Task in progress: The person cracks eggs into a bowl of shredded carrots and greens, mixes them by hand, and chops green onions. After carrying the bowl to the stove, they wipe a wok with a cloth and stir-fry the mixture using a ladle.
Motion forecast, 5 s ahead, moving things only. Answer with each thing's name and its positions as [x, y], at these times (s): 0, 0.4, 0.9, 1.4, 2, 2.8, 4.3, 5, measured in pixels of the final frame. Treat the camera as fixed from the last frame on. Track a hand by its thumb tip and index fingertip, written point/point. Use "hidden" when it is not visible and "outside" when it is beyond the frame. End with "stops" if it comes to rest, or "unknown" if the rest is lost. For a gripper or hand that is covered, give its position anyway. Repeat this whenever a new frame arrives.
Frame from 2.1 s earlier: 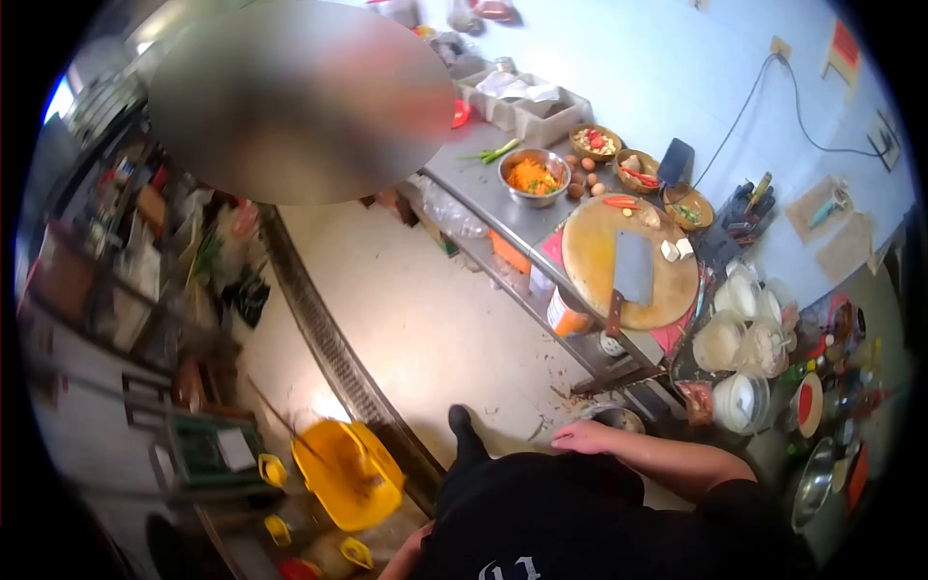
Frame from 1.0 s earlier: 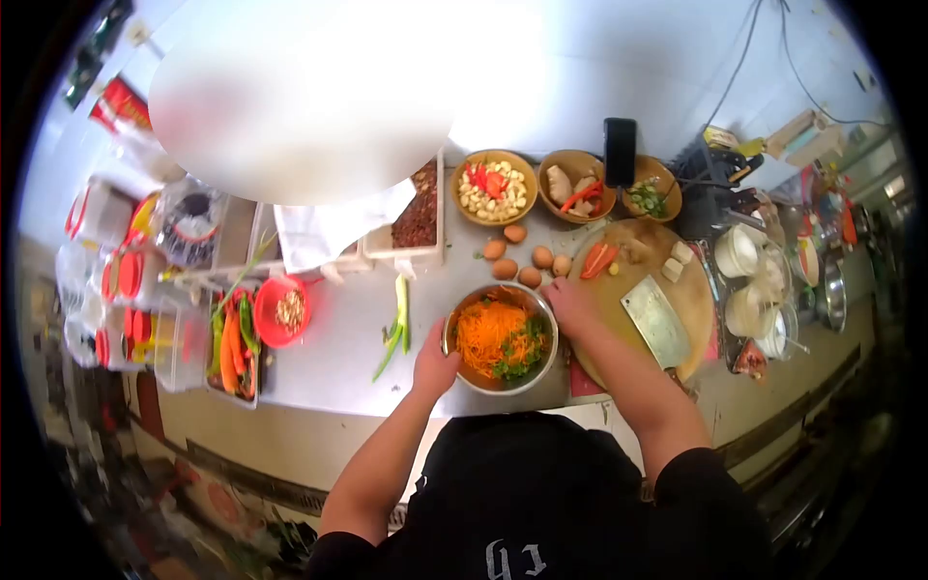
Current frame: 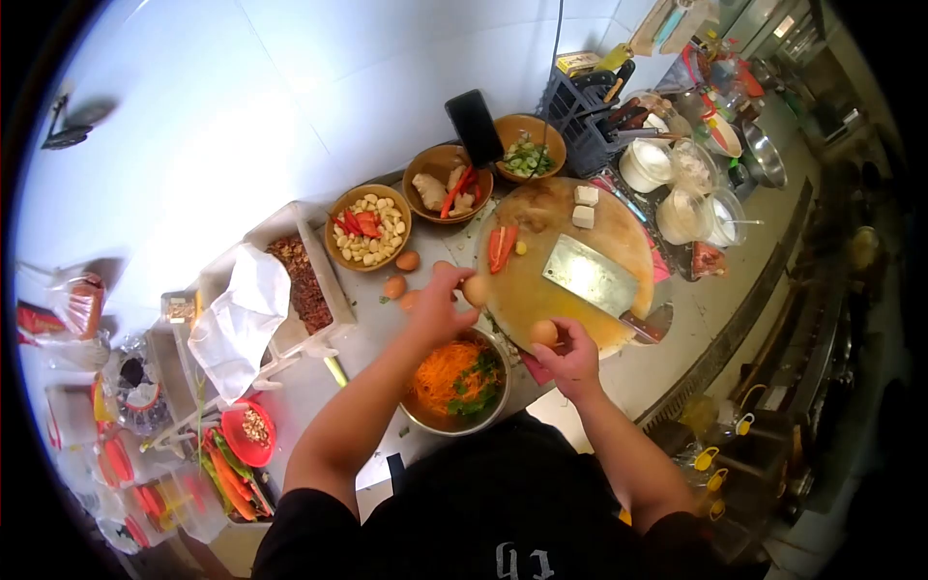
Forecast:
brown egg: [545, 333] [476, 385] [481, 393] [485, 396] [480, 398] [484, 387] [546, 459] [673, 391]
pale brown egg: [476, 290] [449, 379] [446, 395] [456, 393] [455, 385] [449, 377] [488, 466] [555, 548]
left hand: [474, 310]/[470, 279] [456, 402]/[441, 367] [451, 421]/[435, 384] [461, 422]/[447, 382] [458, 404]/[445, 380] [438, 407]/[435, 372] [464, 496]/[452, 481] [507, 570]/[510, 574]
right hand: [534, 348]/[548, 323] [478, 396]/[480, 363] [484, 403]/[479, 373] [471, 412]/[462, 381] [462, 405]/[459, 377] [473, 392]/[459, 365] [526, 484]/[495, 438] [587, 546]/[578, 528]

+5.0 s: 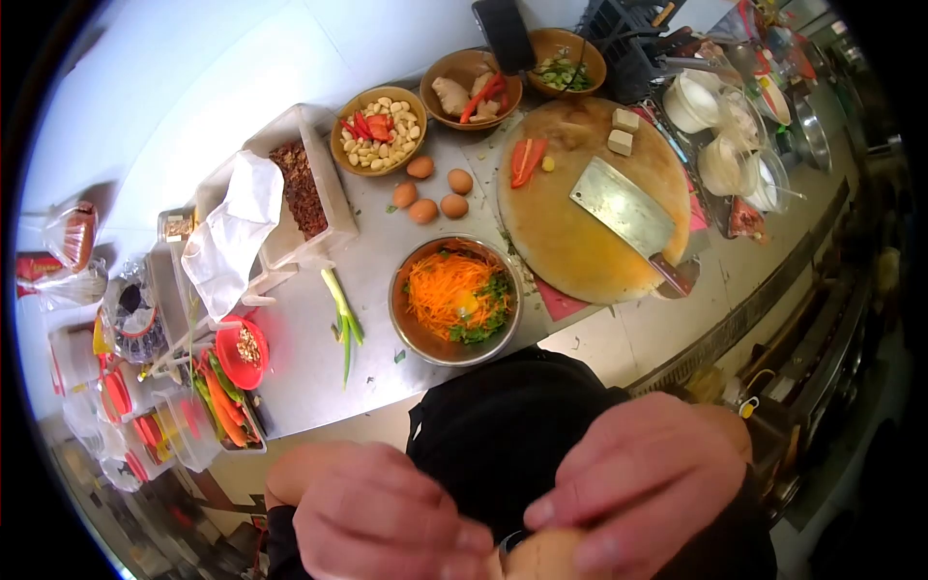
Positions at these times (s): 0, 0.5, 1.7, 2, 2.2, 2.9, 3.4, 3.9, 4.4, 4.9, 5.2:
brown egg: [704, 352] [732, 337] [481, 298] [474, 291] [486, 299] [470, 290] [464, 292] [472, 288] [475, 304] [542, 300] [694, 297]
pale brown egg: [542, 558] [738, 295] hidden hidden hidden hidden hidden hidden hidden hidden hidden
brown egg: [460, 181] [460, 181] [436, 316] [420, 324] [437, 311] [434, 296] [428, 294] [427, 295] [420, 305] [513, 280] [700, 271]
left hand: [470, 576]/outside [477, 212]/[468, 186] [430, 335]/[428, 292] [420, 346]/[414, 300] [428, 333]/[424, 287] [440, 312]/[425, 279] [433, 305]/[421, 276] [415, 320]/[415, 285] [407, 331]/[414, 296] [448, 293]/[432, 256] [447, 269]/[436, 243]
right hand: [586, 560]/[582, 545] [746, 323]/[740, 308] [476, 326]/[476, 271] [470, 314]/[462, 263] [459, 322]/[446, 283] [449, 307]/[446, 271] [444, 307]/[443, 277] [454, 302]/[445, 273] [460, 311]/[440, 290] [537, 285]/[513, 272] [706, 281]/[697, 272]

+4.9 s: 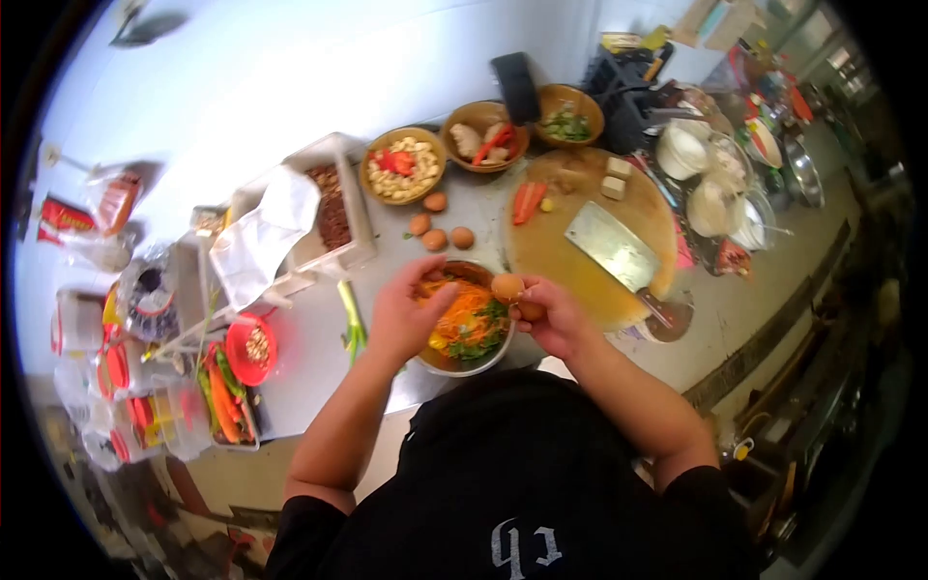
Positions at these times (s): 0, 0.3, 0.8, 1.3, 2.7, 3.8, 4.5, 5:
brown egg: [531, 307] [673, 321] [671, 338] [523, 264] [457, 301] [447, 294] [443, 300] [465, 299]
brown egg: [506, 287] [677, 296] hidden hidden hidden hidden hidden hidden
brown egg: [461, 238] [461, 238] [470, 249] [484, 267] [422, 317] [417, 313] hidden hidden
left hand: [452, 293]/[442, 263] [453, 279]/[445, 258] [470, 234]/[471, 227] [476, 267]/[484, 254] [452, 321]/[437, 293] [442, 313]/[429, 284] [418, 325]/[421, 293] [448, 315]/[450, 308]
right hand: [527, 294]/[508, 283] [685, 304]/[677, 297] [681, 330]/[676, 321] [521, 283]/[541, 243] [466, 321]/[463, 284] [464, 310]/[456, 277] [479, 311]/[457, 290] [472, 325]/[473, 280]

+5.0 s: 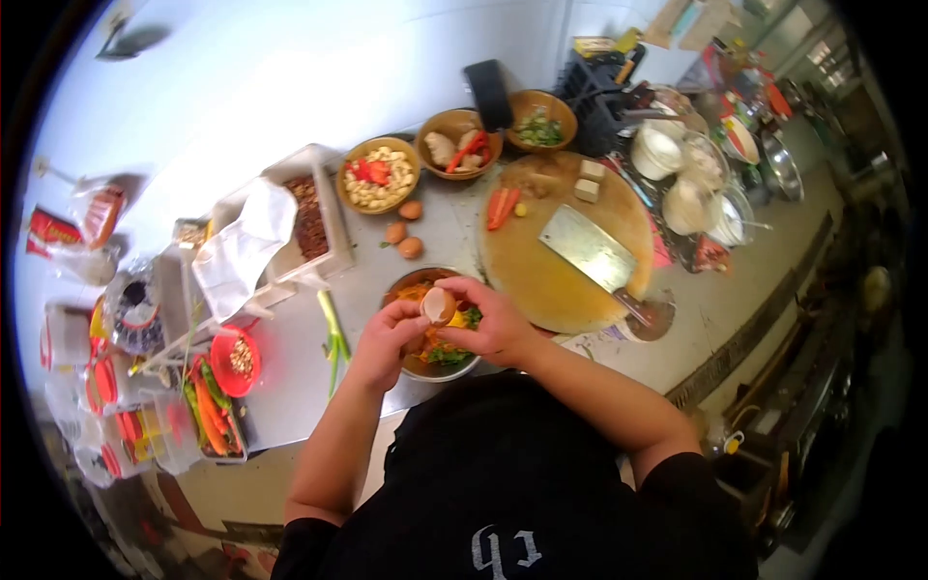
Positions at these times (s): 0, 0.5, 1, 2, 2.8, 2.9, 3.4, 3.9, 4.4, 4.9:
brown egg: [438, 304] [681, 295] hidden hidden hidden hidden hidden hidden hidden hidden
brown egg: hidden [445, 311] [525, 295] [500, 261] [456, 316] [455, 318] [453, 312] [449, 315] [460, 311] [462, 316]
brown egg: [410, 248] [410, 248] [410, 248] [448, 275] [414, 321] [416, 320] [424, 309] stops
left hand: [422, 320]/[424, 313] [449, 303]/[455, 295] [524, 298]/[513, 285] [445, 296]/[443, 254] [402, 339]/[410, 299] [410, 338]/[415, 301] [428, 330]/[414, 300] [422, 326]/[417, 293] [406, 332]/[410, 294] [392, 338]/[403, 300]
right hand: [446, 330]/[445, 285] [673, 312]/[700, 294] [521, 319]/[532, 283] [492, 286]/[505, 246] [435, 337]/[426, 299] [434, 336]/[426, 300] [431, 325]/[434, 291] [426, 325]/[429, 292] [447, 321]/[433, 294] [451, 321]/[433, 299]

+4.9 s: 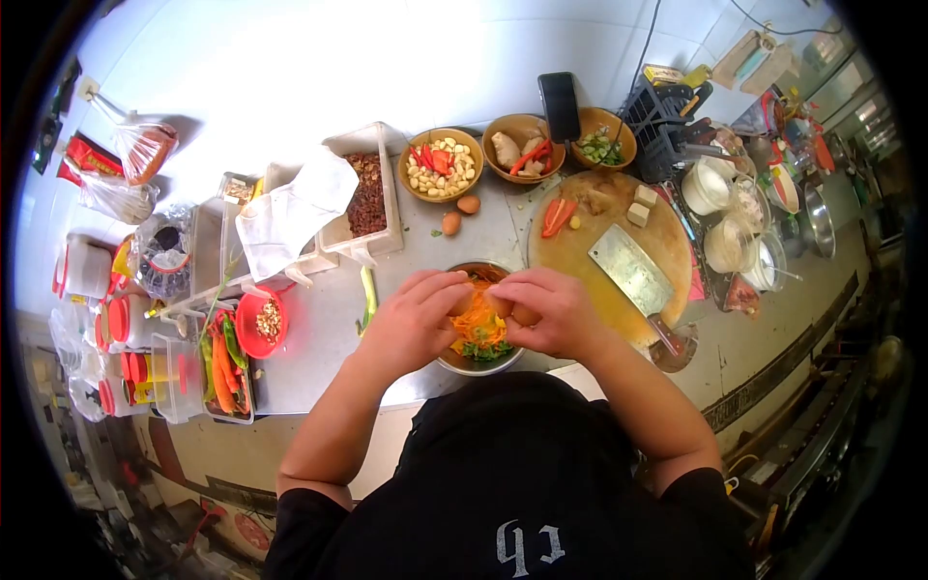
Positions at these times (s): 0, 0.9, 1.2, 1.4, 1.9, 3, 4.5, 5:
brown egg: [525, 313] [552, 324] hidden hidden hidden [506, 283] [479, 297] [475, 286]
brown egg: [481, 300] [528, 310] [703, 320] hidden hidden hidden hidden hidden
brown egg: [451, 222] [451, 222] [451, 222] [451, 222] [458, 226] [461, 299] [452, 307] hidden
left hand: [449, 324]/[470, 288] [507, 319]/[510, 304] [470, 243]/[457, 232] [444, 236]/[420, 220] [463, 238]/[450, 221] [452, 303]/[458, 293] [473, 314]/[461, 288] [438, 304]/[446, 276]
right hand: [512, 316]/[500, 292] [531, 332]/[534, 301] [684, 332]/[691, 325] [720, 355]/[731, 353] [689, 339]/[692, 334] [517, 296]/[517, 262] [491, 314]/[489, 281] [512, 302]/[503, 272]

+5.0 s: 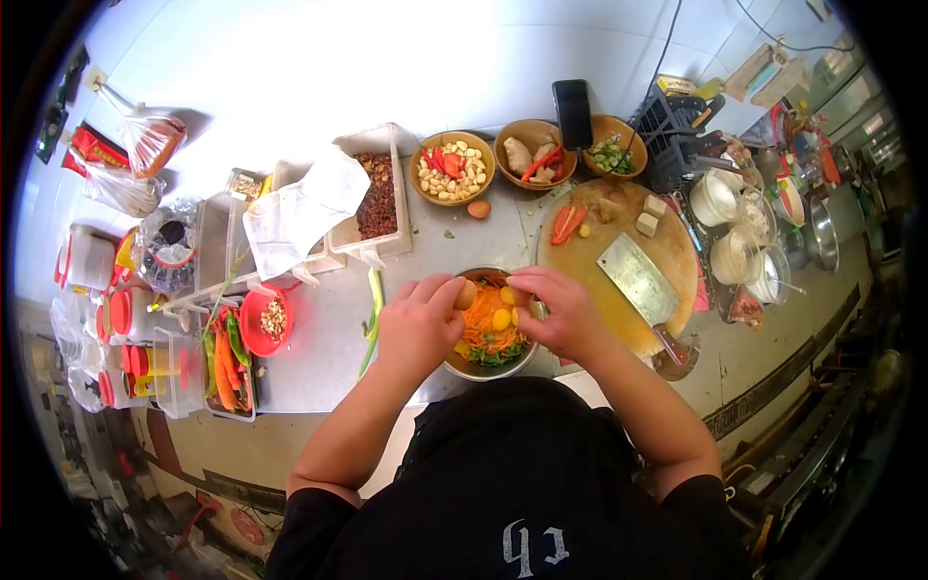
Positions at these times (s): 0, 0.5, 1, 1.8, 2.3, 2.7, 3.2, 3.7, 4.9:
brown egg: [489, 294] [497, 294] [640, 317] hidden hidden hidden hidden hidden hidden
brown egg: hidden hidden hidden [536, 306] [586, 318] [571, 313] [522, 293] [517, 297] [526, 328]
brown egg: [478, 209] [478, 209] [478, 209] [478, 209] [482, 232] [486, 258] [492, 302] [473, 315] [496, 316]
left hand: [451, 311]/[460, 284] [474, 312]/[472, 298] [488, 312]/[489, 308] [545, 308]/[526, 302] [488, 220]/[490, 211] [476, 230]/[477, 220] [491, 321]/[497, 282] [471, 335]/[479, 294] [499, 332]/[493, 299]
right hand: [524, 311]/[517, 282] [514, 314]/[517, 275] [625, 331]/[643, 306] [537, 336]/[547, 300] [578, 335]/[588, 312] [567, 329]/[575, 305] [527, 319]/[535, 278] [533, 308]/[523, 275] [503, 333]/[505, 301]

